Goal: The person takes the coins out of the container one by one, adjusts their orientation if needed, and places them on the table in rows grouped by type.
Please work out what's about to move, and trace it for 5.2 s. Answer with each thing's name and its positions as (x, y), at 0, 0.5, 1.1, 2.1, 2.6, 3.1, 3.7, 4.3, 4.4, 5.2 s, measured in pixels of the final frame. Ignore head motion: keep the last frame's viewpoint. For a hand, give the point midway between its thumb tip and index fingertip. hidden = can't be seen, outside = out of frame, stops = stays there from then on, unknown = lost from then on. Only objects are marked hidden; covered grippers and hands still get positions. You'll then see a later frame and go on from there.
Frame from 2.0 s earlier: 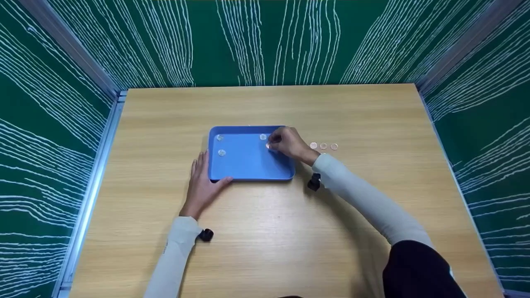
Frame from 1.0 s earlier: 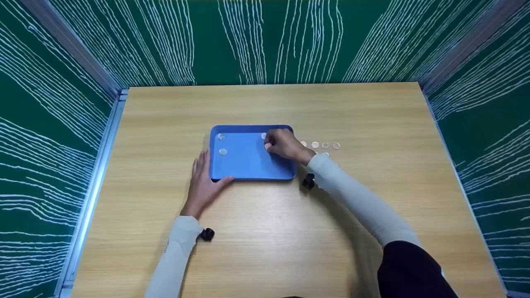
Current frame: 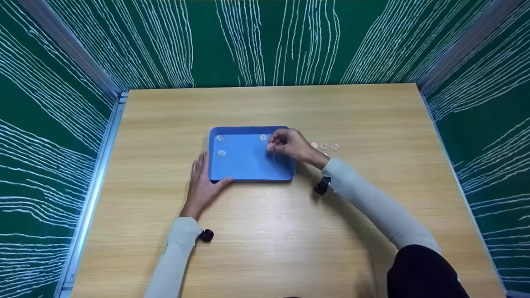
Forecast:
copper coin: (270, 147) (276, 146) (298, 145) (336, 144) (344, 145) (345, 146) hidden hidden hidden (345, 147)
right hand: (279, 145) (285, 144) (308, 141) (346, 141) (354, 143) (355, 144) (348, 140) (323, 135) (320, 135) (295, 133)

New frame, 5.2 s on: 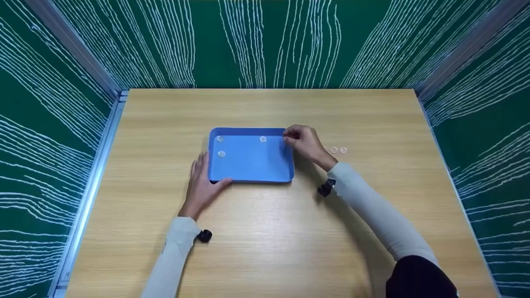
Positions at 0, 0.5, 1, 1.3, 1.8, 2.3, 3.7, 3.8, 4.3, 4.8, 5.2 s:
silver coin: (263, 139) (263, 139) (263, 139) (263, 139) (261, 140) (258, 142) (256, 157) (257, 158) (269, 158) (288, 155) (302, 156)
right hand: (295, 136) (283, 137) (277, 138) (272, 137) (270, 141) (268, 141) (265, 158) (267, 158) (279, 159) (297, 156) (313, 156)

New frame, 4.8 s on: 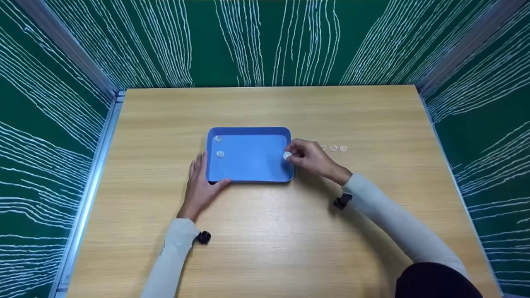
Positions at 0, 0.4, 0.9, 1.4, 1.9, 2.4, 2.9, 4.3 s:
silver coin: (287, 155) (301, 155) (322, 155) (338, 157) (335, 157) (334, 157) hidden (334, 157)
right hand: (297, 155) (313, 155) (334, 154) (348, 155) (344, 156) (344, 155) (328, 148) (267, 138)

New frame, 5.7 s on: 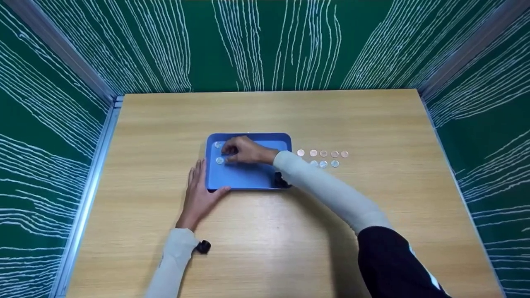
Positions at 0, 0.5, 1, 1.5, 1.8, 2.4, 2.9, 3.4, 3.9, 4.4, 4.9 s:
silver coin: (219, 161) (219, 161) (219, 160) (220, 161) (222, 164) (228, 163) (236, 164) (247, 171) (268, 167) (286, 161) (302, 159)
right hand: (234, 156) (232, 157) (230, 158) (230, 162) (232, 163) (239, 161) (247, 163) (260, 170) (279, 165) (299, 160) (314, 158)

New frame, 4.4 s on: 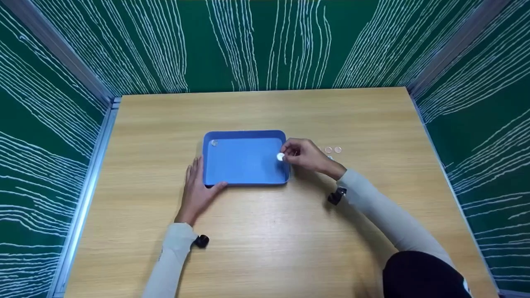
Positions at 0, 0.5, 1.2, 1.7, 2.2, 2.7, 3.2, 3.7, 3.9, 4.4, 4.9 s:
silver coin: (281, 156) (296, 155) stops
right hand: (293, 155) (307, 154) (306, 156) (307, 155) (305, 148) (298, 143) (287, 141) (273, 139) (266, 140) (253, 141) (244, 140)

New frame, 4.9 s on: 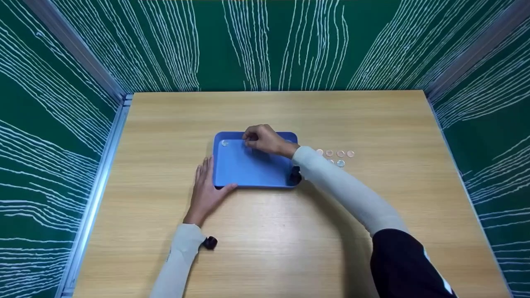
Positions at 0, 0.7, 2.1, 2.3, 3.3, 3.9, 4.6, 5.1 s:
silver coin: (224, 142) (224, 142) (230, 156) (231, 156) (232, 156) (232, 159) (232, 159) (235, 165)
right hand: (255, 141) (245, 146) (242, 154) (241, 152) (242, 156) (242, 157) (242, 159) (245, 163)

